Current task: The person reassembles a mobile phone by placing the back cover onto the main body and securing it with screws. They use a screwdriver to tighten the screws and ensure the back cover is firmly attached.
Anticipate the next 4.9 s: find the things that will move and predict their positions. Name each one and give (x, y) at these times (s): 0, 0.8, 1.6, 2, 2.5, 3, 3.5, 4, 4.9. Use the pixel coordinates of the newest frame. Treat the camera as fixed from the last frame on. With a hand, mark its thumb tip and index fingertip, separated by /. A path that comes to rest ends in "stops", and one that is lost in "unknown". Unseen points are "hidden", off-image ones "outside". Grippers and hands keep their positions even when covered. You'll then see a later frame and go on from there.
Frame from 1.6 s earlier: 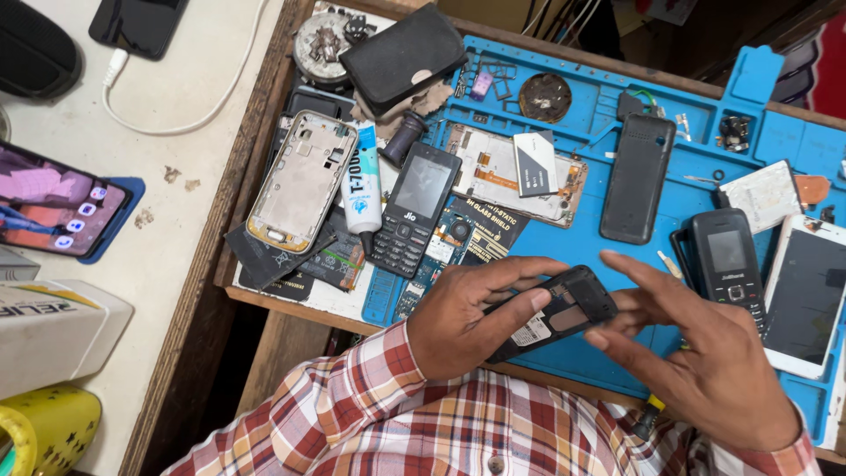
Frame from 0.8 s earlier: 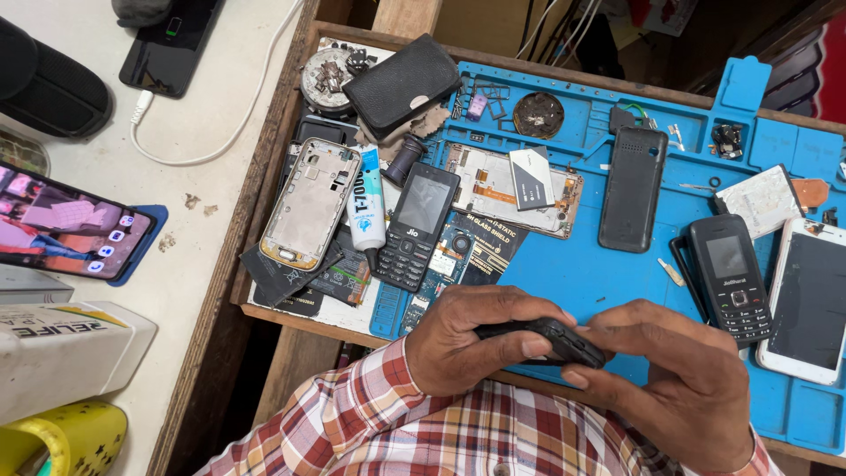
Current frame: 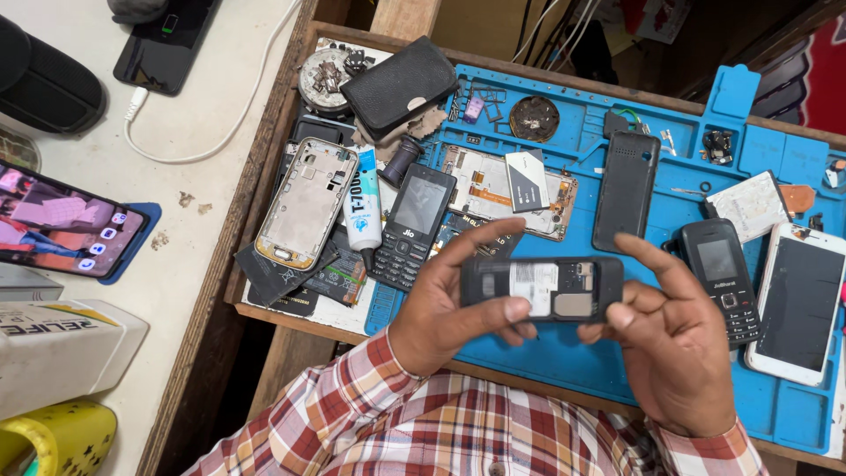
black phone body with open back and white label: (542, 288) (534, 251) (549, 251) (548, 259) (524, 240) (555, 268) (566, 295) (559, 313) (569, 301)
left hand: (520, 307)/(521, 226) (527, 311)/(491, 203) (529, 314)/(531, 240) (529, 304)/(535, 254) (500, 278)/(495, 203) (522, 305)/(527, 230) (523, 300)/(547, 270) (529, 309)/(536, 309) (525, 296)/(554, 261)
right hand: (617, 307)/(615, 249) (572, 322)/(559, 284) (581, 313)/(556, 315) (582, 317)/(561, 340) (634, 298)/(598, 305) (599, 331)/(597, 285) (597, 319)/(587, 289) (593, 329)/(584, 323) (608, 310)/(589, 305)

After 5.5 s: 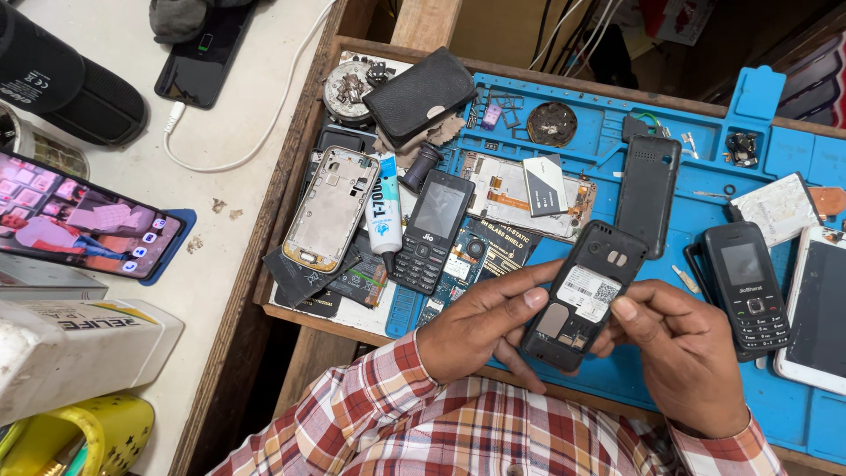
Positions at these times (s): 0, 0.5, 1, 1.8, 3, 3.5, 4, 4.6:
black phone body with open back and white label: (583, 295) (545, 293) (575, 302) (562, 273) (580, 269) (573, 274) (582, 286) (578, 274)
left hand: (536, 291)/(572, 264) (542, 324)/(543, 263) (567, 354)/(577, 281) (562, 327)/(566, 261) (561, 326)/(562, 258) (548, 336)/(555, 267) (549, 340)/(566, 286) (548, 315)/(559, 303)
right hand: (628, 304)/(605, 300) (562, 361)/(562, 303) (578, 343)/(568, 303) (586, 340)/(575, 313) unknown

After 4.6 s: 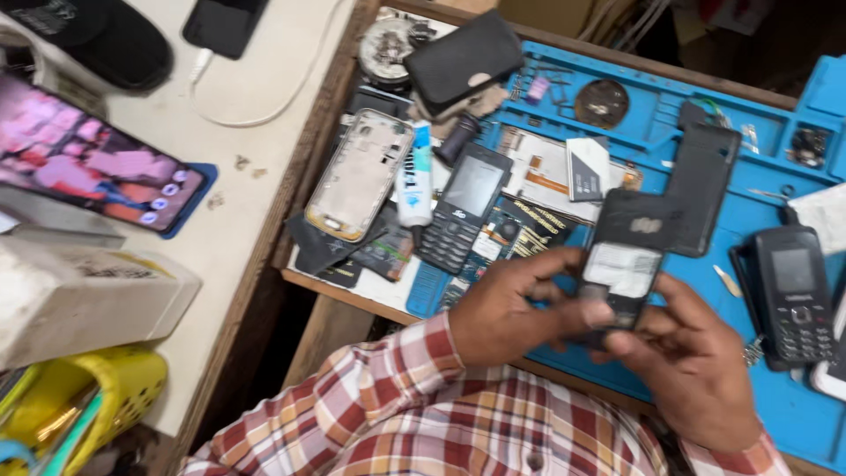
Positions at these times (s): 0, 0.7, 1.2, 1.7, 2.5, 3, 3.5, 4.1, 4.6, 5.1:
black phone body with open back and white label: (621, 267) (539, 228) (543, 233) (563, 240) (579, 255) (594, 272) (592, 272) (603, 284) (616, 300) (609, 303)
yellow and black screwdriver: (745, 384) (745, 384) outside (726, 350) (740, 343) (738, 362) (746, 366) (741, 374) (731, 370) (836, 387)
left hand: (590, 304)/(599, 294) (498, 209)/(559, 205) (499, 215)/(559, 209) (541, 231)/(578, 210) (596, 318)/(587, 219) (605, 355)/(599, 223) (597, 342)/(596, 232) (600, 349)/(609, 238) (600, 355)/(628, 258) (603, 311)/(615, 256)
right hand: (620, 338)/(630, 272) (674, 441)/(656, 392) outside (736, 351)/(760, 332) (752, 348)/(768, 334) (756, 371)/(772, 358) (759, 376)/(788, 357) (749, 376)/(784, 359) (732, 376)/(769, 361) outside/(836, 397)

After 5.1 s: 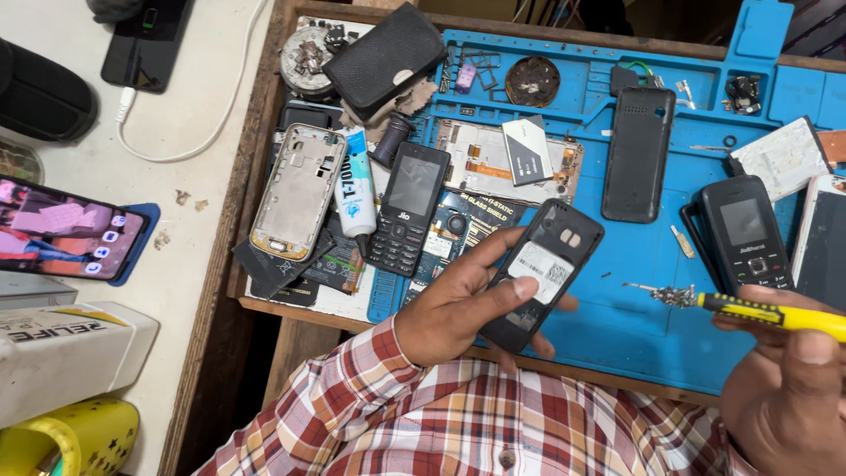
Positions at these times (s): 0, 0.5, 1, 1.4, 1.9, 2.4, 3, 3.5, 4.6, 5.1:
black phone body with open back and white label: (539, 275) (563, 278) (581, 246) (592, 265) (594, 259) (594, 259) (591, 271) (589, 274) (588, 267) (591, 262)
yellow and black screwdriver: (780, 316) (844, 318) (828, 313) (816, 312) (778, 309) (779, 313) (799, 305) (779, 302) (768, 327) (738, 333)
left hand: (527, 287)/(544, 225) (571, 334)/(567, 224) (571, 282)/(584, 208) (578, 300)/(590, 230) (579, 293)/(587, 231) (580, 292)/(587, 234) (571, 304)/(586, 246) (567, 305)/(589, 250) (576, 301)/(578, 245) (602, 343)/(586, 302)
right hand: (804, 352)/(785, 325) outside/(824, 334) outside (829, 331)/(833, 317) (785, 313)/(827, 309) (783, 314)/(825, 305) (806, 309)/(844, 304) (781, 306)/(822, 301) (769, 331)/(813, 324) (748, 339)/(780, 318)

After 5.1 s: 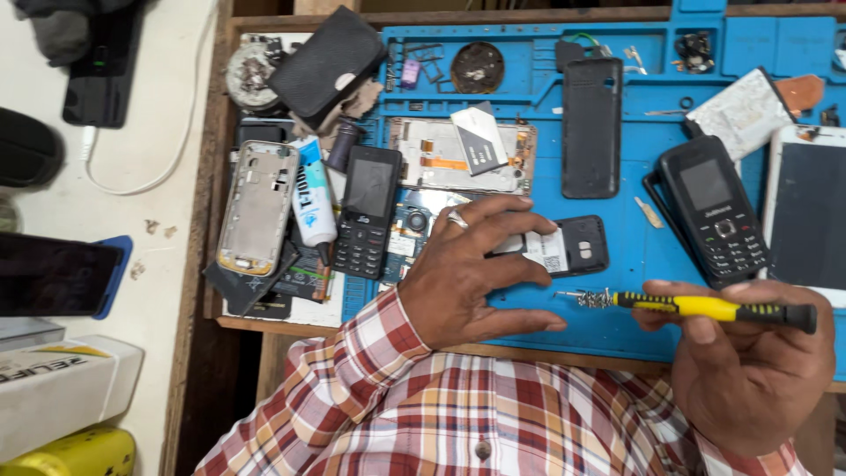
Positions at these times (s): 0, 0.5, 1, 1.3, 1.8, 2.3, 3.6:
yellow and black screwdriver: (694, 307) (674, 313) (663, 317) (655, 319) (695, 318) (729, 293) (705, 272)
left hand: (551, 334)/(535, 292) (537, 312)/(530, 299) (534, 312)/(530, 301) (531, 312)/(523, 304) (541, 311)/(539, 279) (536, 290)/(543, 237) (534, 288)/(541, 238)
right hand: (704, 312)/(734, 286) (677, 318)/(714, 293) (668, 325)/(708, 298) (652, 325)/(699, 304) (693, 321)/(737, 305) (729, 299)/(782, 279) (687, 271)/(730, 269)

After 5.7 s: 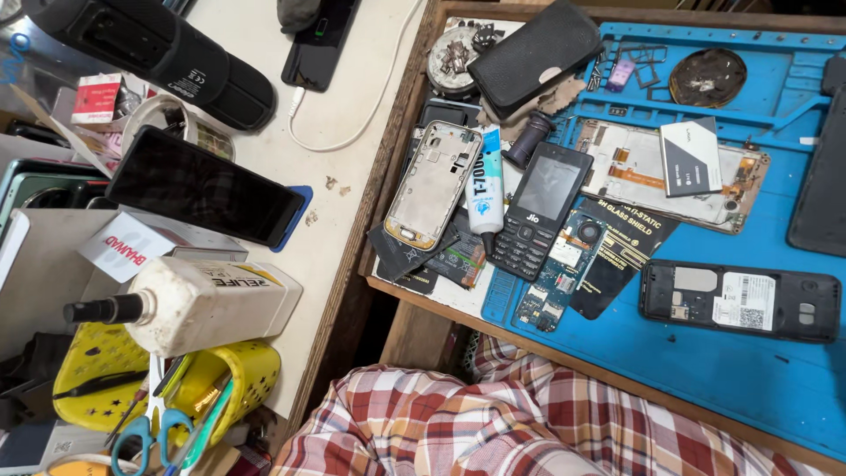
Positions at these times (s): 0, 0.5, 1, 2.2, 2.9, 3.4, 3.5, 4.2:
black phone body with open back and white label: (740, 300) (756, 306) stops
left hand: (753, 459)/(773, 434) (717, 355)/(714, 294) (695, 336)/(708, 271) (678, 327)/(698, 285) stops

